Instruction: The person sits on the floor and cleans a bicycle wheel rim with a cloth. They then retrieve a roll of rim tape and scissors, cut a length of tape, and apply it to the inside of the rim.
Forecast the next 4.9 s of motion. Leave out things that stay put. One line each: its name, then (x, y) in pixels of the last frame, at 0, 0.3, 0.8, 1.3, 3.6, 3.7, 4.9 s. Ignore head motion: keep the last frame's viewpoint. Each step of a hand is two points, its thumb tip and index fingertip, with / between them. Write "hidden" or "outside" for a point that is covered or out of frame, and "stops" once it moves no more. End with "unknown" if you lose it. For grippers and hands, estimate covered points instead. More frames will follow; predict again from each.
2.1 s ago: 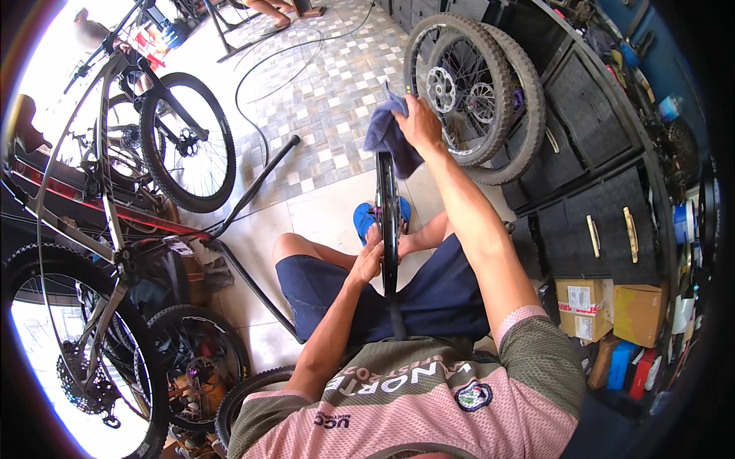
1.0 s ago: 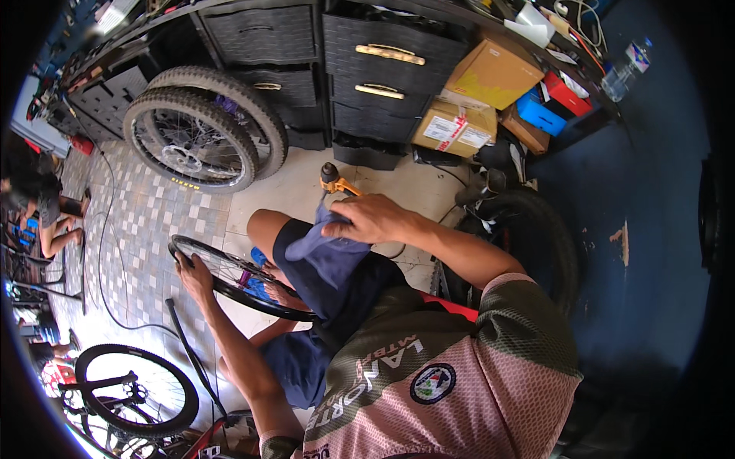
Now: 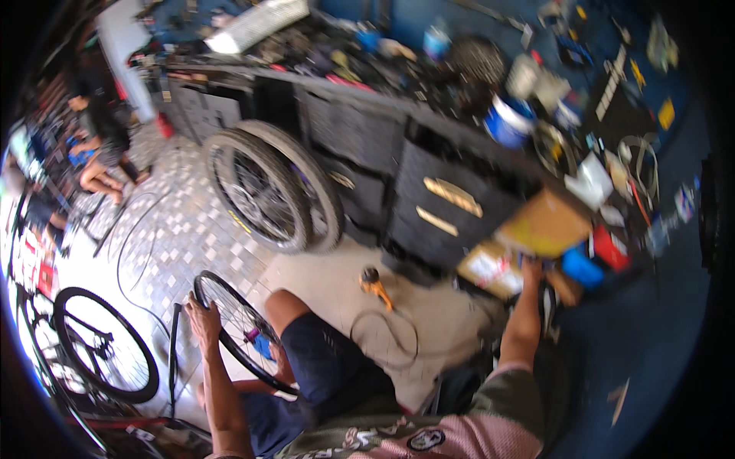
black bicycle wheel with purple hub: (243, 334) (242, 337) (238, 330) (174, 257) (104, 219) (106, 226) (161, 343)
blue-purple cloth: (511, 276) (530, 257) stops
roll of teal rim tape: hidden hidden hidden hidden (132, 5) (135, 43) (246, 341)
left hand: (207, 305)/(183, 292) (205, 304)/(192, 307) (206, 289)/(206, 294) (171, 249)/(165, 253) (103, 209)/(97, 219) (106, 216)/(101, 225) (170, 352)/(163, 353)
right hand: (520, 247)/(538, 248) (500, 254)/(515, 246) (386, 261)/(385, 232) (174, 65)/(179, 57) (121, 20)/(130, 13) (126, 55)/(137, 49) (252, 362)/(240, 358)

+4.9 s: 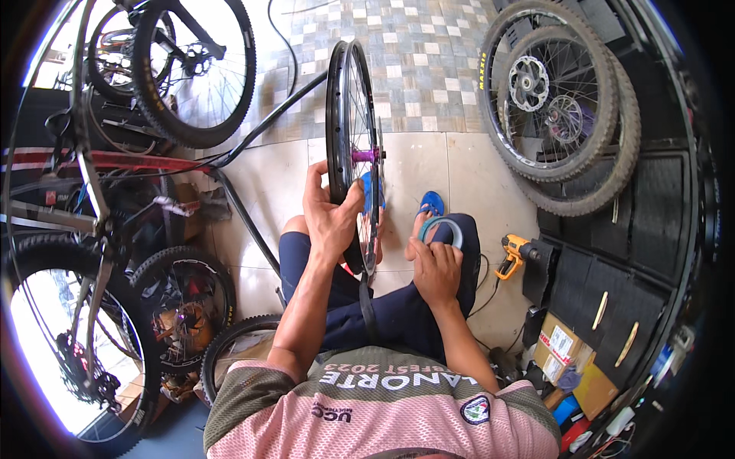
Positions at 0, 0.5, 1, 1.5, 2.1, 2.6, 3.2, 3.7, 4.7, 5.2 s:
black bicycle wheel with purple hub: (353, 156) (346, 200) (361, 214) (375, 212) (376, 216) (379, 210) (377, 226) (368, 216) (382, 219) (367, 217)
roll of teal rim tape: (441, 233) (471, 256) (456, 251) (468, 258) (423, 210) (424, 266) (441, 198) (425, 260) (430, 211) (415, 262)
left hand: (359, 180)/(340, 167) (354, 212)/(337, 198) (372, 226)/(355, 214) (388, 235)/(370, 220) (401, 271)/(385, 252) (330, 155)/(348, 150) (408, 268)/(403, 245) (333, 173)/(343, 169) (403, 286)/(404, 263) (340, 150)/(358, 157)
right hand: (422, 253)/(417, 241) (448, 269)/(447, 256) (436, 265)/(432, 252) (446, 269)/(444, 256) (375, 221)/(394, 203) (375, 281)/(397, 271) (382, 221)/(409, 197) (376, 277)/(396, 260) (376, 228)/(400, 214) (370, 289)/(392, 271)

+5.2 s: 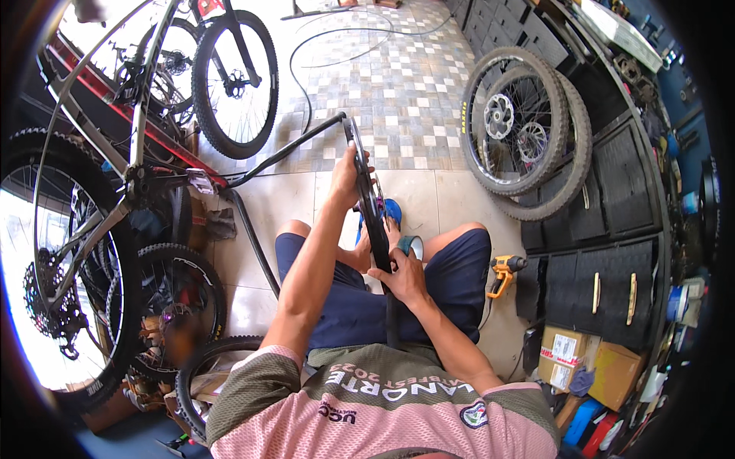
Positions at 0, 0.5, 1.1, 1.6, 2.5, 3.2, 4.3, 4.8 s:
black bicycle wheel with purple hub: (370, 201) (374, 203) (377, 206) (375, 202) (379, 206) (399, 201) (386, 203) (385, 205)
roll of teal rim tape: (410, 247) (431, 211) (415, 199) (414, 240) (414, 180) (432, 252) (408, 176) (420, 246)
left hand: (353, 144)/(365, 155) (400, 238)/(394, 228) (371, 219)/(376, 214) (359, 155)/(372, 161) (420, 249)/(409, 229) (368, 214)/(372, 203) (369, 244)/(380, 250) (359, 120)/(385, 145)
right hand: (370, 272)/(389, 258) (392, 232)/(408, 213) (379, 220)/(394, 211) (375, 269)/(394, 255) (384, 193)/(394, 183) (393, 277)/(415, 263) (374, 186)/(389, 193) (379, 261)/(396, 248)

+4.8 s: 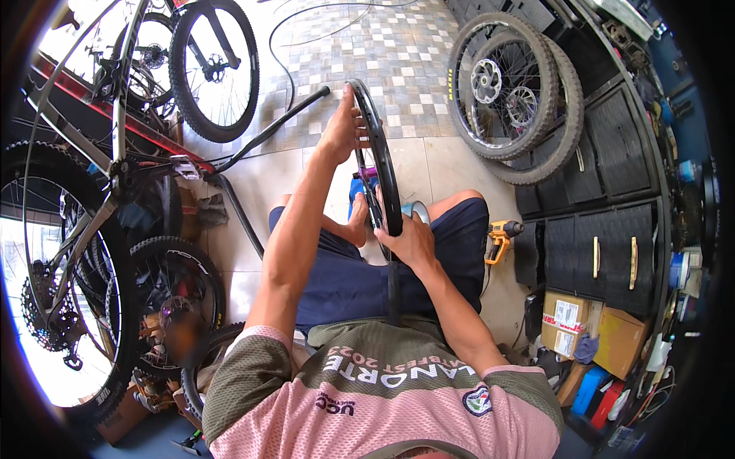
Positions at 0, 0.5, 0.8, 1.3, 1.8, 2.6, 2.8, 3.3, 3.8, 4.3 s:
black bicycle wheel with purple hub: (376, 172) (372, 162) (371, 162) (373, 170) (379, 173) (394, 153) stops
roll of teal rim tape: (415, 213) (391, 164) (412, 159) (408, 208) (415, 207) (418, 179) (400, 189) (400, 181) (434, 189) (444, 194)
left hand: (344, 88)/(372, 113) (355, 202)/(371, 207) (348, 164)/(379, 173) (338, 125)/(372, 142) (337, 146)/(350, 148) (317, 234)/(308, 216) (367, 216)/(355, 172) (407, 214)/(401, 193) (435, 208)/(428, 193) (445, 214)/(440, 202)
right hand: (373, 231)/(390, 217) (383, 119)/(374, 155) (404, 143)/(392, 166) (376, 228)/(391, 219) (380, 226)/(402, 217) (419, 195)/(424, 159) (404, 209)/(403, 170) (419, 198)/(433, 185) (450, 202)/(460, 198) (460, 210)/(478, 191)

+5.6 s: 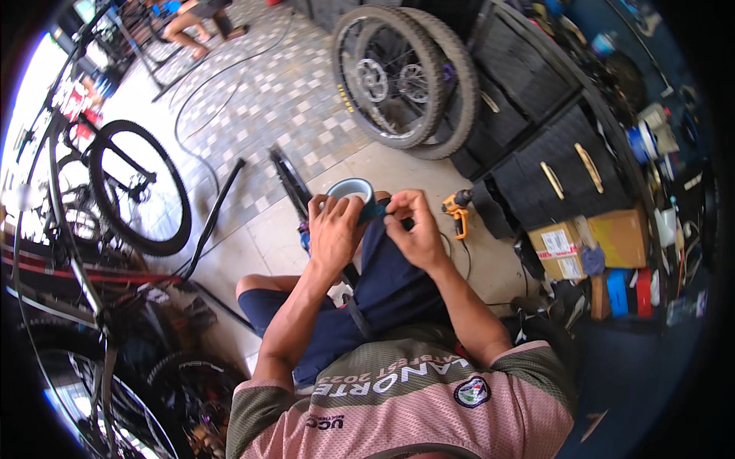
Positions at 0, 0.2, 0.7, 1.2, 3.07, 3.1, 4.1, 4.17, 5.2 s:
roll of teal rim tape: (353, 197) (332, 204) (323, 214) (324, 231) (406, 286) (403, 285) (394, 290) (396, 296) (358, 355)
left hand: (366, 219)/(361, 204) (346, 222)/(342, 211) (330, 226)/(331, 220) (331, 243)/(325, 216) (413, 265)/(413, 257) (415, 267)/(414, 259) (386, 273)/(383, 270) (385, 280)/(383, 277) (340, 340)/(338, 340)
right hand: (386, 220)/(394, 202) (382, 208)/(385, 182) (342, 220)/(350, 221) (343, 221)/(343, 230) (431, 262)/(438, 254) (452, 257)/(457, 246) (689, 304)/(689, 305) unknown

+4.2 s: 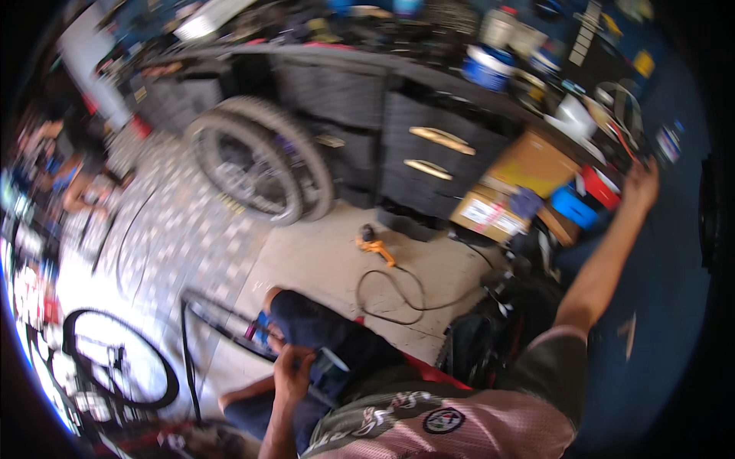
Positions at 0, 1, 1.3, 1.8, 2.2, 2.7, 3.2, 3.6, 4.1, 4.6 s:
roll of teal rim tape: (330, 365) (326, 427) (323, 427) (324, 428) (324, 429) (324, 430) (325, 432) (326, 433) (327, 433) (318, 429)
dark-handled scissors: hidden (311, 376) (335, 371) (321, 394) (316, 403) (316, 405) (316, 408) (316, 411) (315, 414) (294, 352)
small piece of teal tape: hidden hidden hidden hidden hidden hidden hidden hidden (303, 417) (284, 406)
left hand: (311, 357)/(308, 355) (302, 422)/(301, 422) (298, 419)/(300, 421) (297, 419)/(298, 421) (297, 419)/(298, 421) (297, 419)/(299, 422) (297, 421)/(299, 423) (297, 422)/(300, 423) (294, 419)/(298, 421) (282, 413)/(279, 408)
right hand: (649, 162)/(648, 153) (328, 369)/(300, 367) (359, 376)/(327, 367) (342, 401)/(322, 389) (338, 409)/(317, 395) (337, 413)/(320, 396) (336, 415)/(319, 399) (335, 419)/(317, 403) (335, 422)/(315, 404) (301, 354)/(282, 351)

